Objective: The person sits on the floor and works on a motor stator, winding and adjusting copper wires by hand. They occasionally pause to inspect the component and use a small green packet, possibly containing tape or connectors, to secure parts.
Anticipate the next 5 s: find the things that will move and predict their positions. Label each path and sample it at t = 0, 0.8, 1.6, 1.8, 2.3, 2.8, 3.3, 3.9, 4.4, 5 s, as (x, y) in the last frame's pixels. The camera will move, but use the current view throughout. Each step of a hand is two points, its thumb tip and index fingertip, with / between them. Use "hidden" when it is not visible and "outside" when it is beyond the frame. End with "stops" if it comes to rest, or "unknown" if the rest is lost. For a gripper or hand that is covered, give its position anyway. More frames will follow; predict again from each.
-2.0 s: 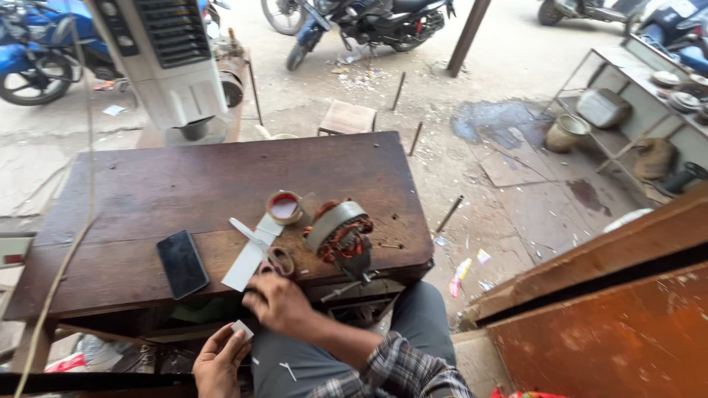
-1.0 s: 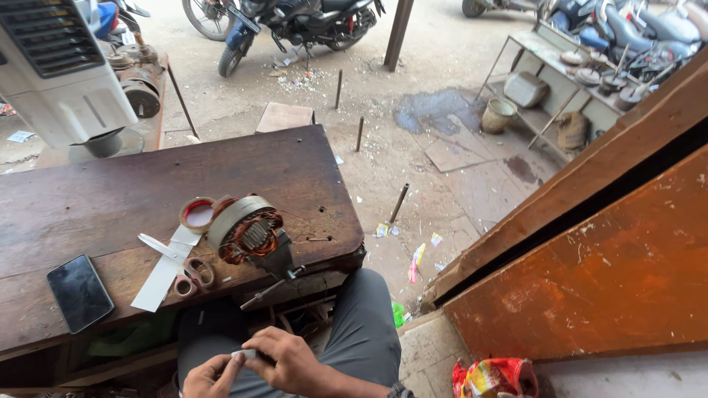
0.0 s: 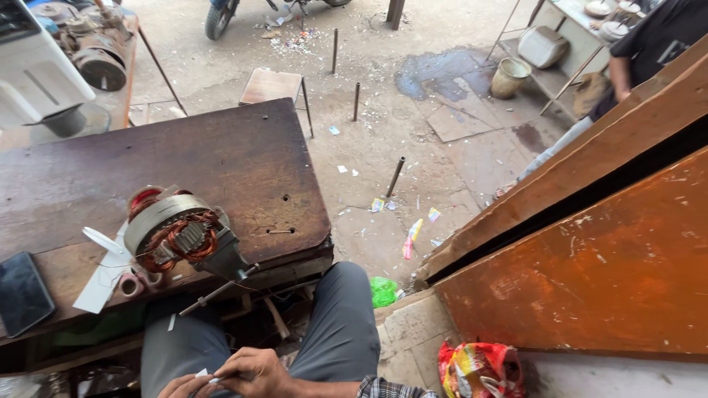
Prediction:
motor stator with copper windings: (171, 230) (171, 230) (213, 229) (216, 224) (209, 224) (217, 229) (224, 236) (222, 242) (206, 249) (211, 254)
left hand: (216, 373)/(211, 367) outside (212, 222)/(231, 210) (210, 211)/(227, 204) (193, 220)/(211, 211) (201, 239)/(224, 210) (212, 245)/(234, 206) (202, 246)/(237, 223) (198, 260)/(211, 249) (196, 268)/(216, 249)
right hand: (221, 383)/(219, 373) (253, 295)/(253, 288) (227, 240)/(228, 237) (238, 238)/(242, 231) (189, 263)/(194, 247) (215, 252)/(221, 255) (207, 268)/(216, 261) (207, 263)/(211, 267) (203, 276)/(209, 271) (204, 287)/(214, 277)

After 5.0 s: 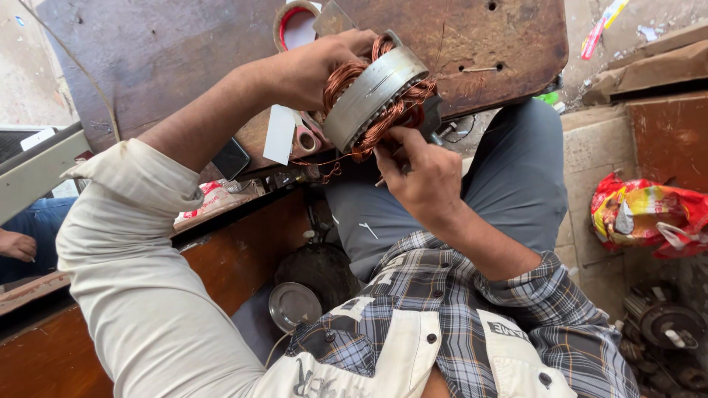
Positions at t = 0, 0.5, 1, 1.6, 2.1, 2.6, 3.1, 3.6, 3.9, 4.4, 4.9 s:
left hand: (358, 116)/(380, 88) (360, 124)/(385, 95) (355, 134)/(390, 98) (353, 118)/(382, 89) (356, 125)/(378, 91) (359, 123)/(384, 86) (357, 124)/(381, 88) (363, 124)/(378, 97) (360, 128)/(387, 95) (361, 121)/(384, 89) (368, 122)/(386, 87)
right hand: (378, 147)/(390, 135) (386, 144)/(394, 134) (381, 145)/(390, 139) (386, 141)/(394, 131) (384, 137)/(392, 128) (383, 142)/(393, 131) (388, 133)/(397, 128) (386, 138)/(396, 126) (385, 133)/(391, 126) (393, 136)/(400, 126) (392, 136)/(401, 134)

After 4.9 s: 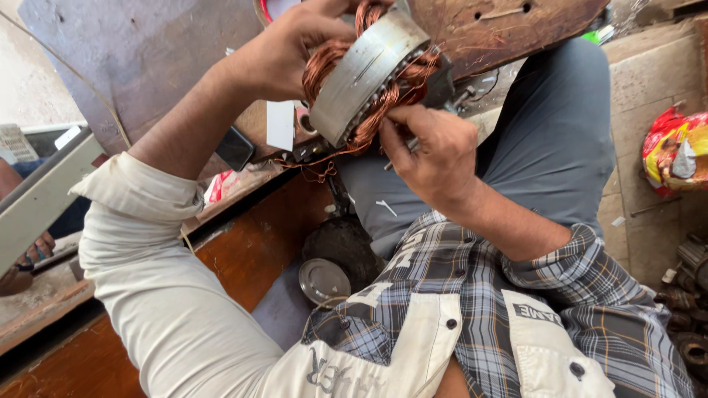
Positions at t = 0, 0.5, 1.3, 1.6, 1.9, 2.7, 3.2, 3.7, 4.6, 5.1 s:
motor stator with copper windings: (368, 77) (372, 87) (384, 69) (381, 73) (343, 51) stops
small white insulation paper piece: hidden hidden hidden hidden hidden (356, 170) (366, 188) (368, 167) hidden hidden
left hand: (355, 104)/(373, 60) (352, 89)/(366, 59) (349, 87)/(372, 64) (363, 89)/(371, 60) (278, 82)/(276, 64) (354, 182)/(353, 158) (354, 194)/(351, 182) (313, 181)/(301, 159) (249, 32)/outside (328, 46)/(333, 18)
right hand: (383, 118)/(393, 117) (379, 132)/(385, 124) (406, 109)/(416, 108) (397, 118)/(401, 111) (464, 321)/(462, 301) (369, 177)/(365, 155) (374, 186)/(374, 175) (374, 148)/(371, 136) (370, 113)/(349, 86) (362, 102)/(356, 63)

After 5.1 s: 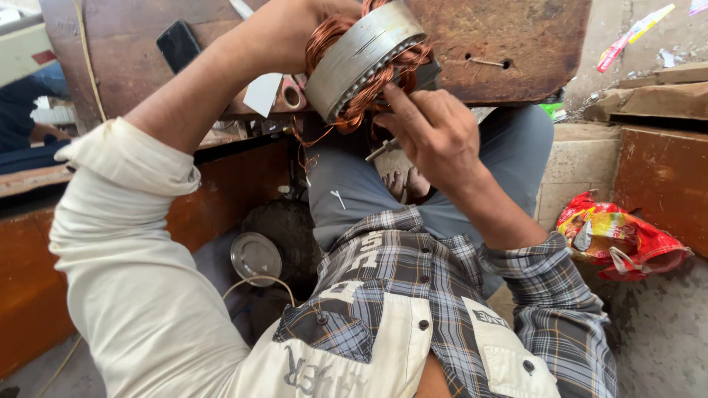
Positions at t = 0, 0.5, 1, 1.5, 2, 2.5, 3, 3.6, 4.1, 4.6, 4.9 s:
motor stator with copper windings: (366, 62) (368, 73) (369, 63) (377, 68) (348, 77) (353, 73) (311, 69) stops
metal vise handle rod: (382, 149) (382, 149) (382, 149) (382, 149) (385, 143) (387, 139) (389, 136) hidden hidden hidden (398, 129)
left hand: (358, 55)/(370, 31) (359, 52)/(363, 30) (383, 32)/(380, 22) (370, 28)/(366, 7) (279, 138)/(310, 22) (314, 102)/(303, 15) (386, 151)/(371, 124) (384, 138)/(397, 135) (381, 135)/(392, 129) (383, 144)/(389, 129) (349, 135)/(343, 130)
right hand: (380, 120)/(389, 84) (376, 119)/(385, 97) (403, 83)/(428, 49) (423, 94)/(446, 65) (369, 130)/(377, 101) (377, 124)/(378, 95) (439, 113)/(450, 83) (401, 132)/(404, 130) (408, 137)/(408, 132) (407, 136)/(408, 127) (464, 113)/(467, 96)

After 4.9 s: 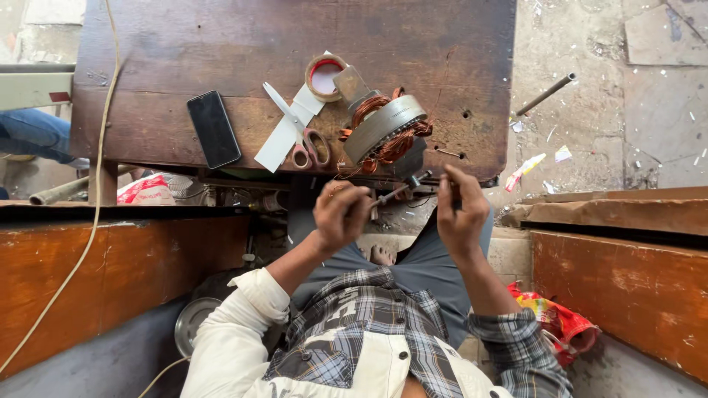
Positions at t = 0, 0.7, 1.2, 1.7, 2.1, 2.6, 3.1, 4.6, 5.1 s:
motor stator with copper windings: (384, 129) (371, 143) (348, 143) (341, 157) (367, 182) (402, 167) (385, 161) (375, 156) (385, 150)
left hand: (362, 194)/(360, 188) (300, 126)/(343, 142) (266, 108)/(325, 130) (256, 96)/(329, 104) (333, 103)/(350, 145) (357, 128)/(374, 146) (320, 109)/(359, 137) (313, 120)/(345, 149) (320, 111)/(354, 141)
right hand: (442, 186)/(443, 175) (346, 238)/(357, 225) (416, 224)/(418, 219) (403, 192)/(458, 130) (381, 183)/(400, 143) (401, 174)/(394, 167) (438, 219)/(428, 210) (359, 287)/(362, 260) (457, 270)/(480, 240)

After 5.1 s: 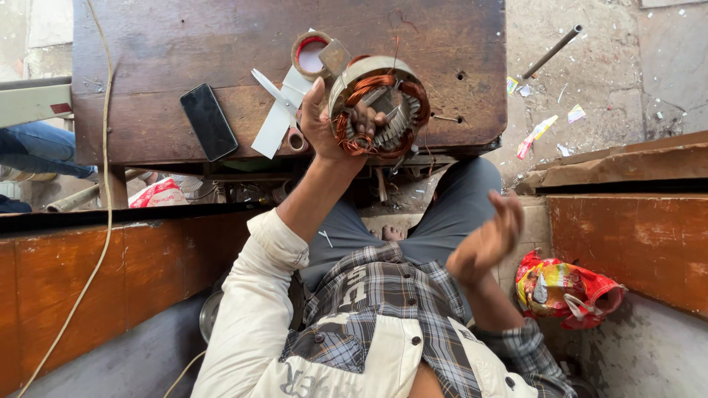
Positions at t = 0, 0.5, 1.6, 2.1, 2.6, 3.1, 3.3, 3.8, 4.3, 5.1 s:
motor stator with copper windings: (378, 108) (369, 90) (380, 89) (369, 94) (363, 96) (376, 85) (375, 88) (375, 89) (375, 100) (370, 98)
metal vise handle rod: hidden hidden hidden (412, 168) (412, 167) (411, 167) (405, 174) (400, 162) (422, 147) (433, 128)
left hand: (312, 81)/(350, 108) (300, 67)/(353, 71) (334, 76)/(342, 99) (320, 90)/(329, 112) (316, 92)/(326, 93) (329, 74)/(349, 84) (335, 86)/(337, 80) (329, 105)/(345, 89) (336, 124)/(334, 110) (316, 113)/(336, 94)
right hand: (466, 233)/(488, 200) (388, 167)/(426, 134) (392, 148)/(416, 122) (406, 159)/(415, 146) (413, 150)/(420, 140) (396, 158)/(441, 126) (400, 140)/(435, 103) (403, 164)/(436, 133) (414, 154)/(447, 123) (440, 129)/(433, 129)

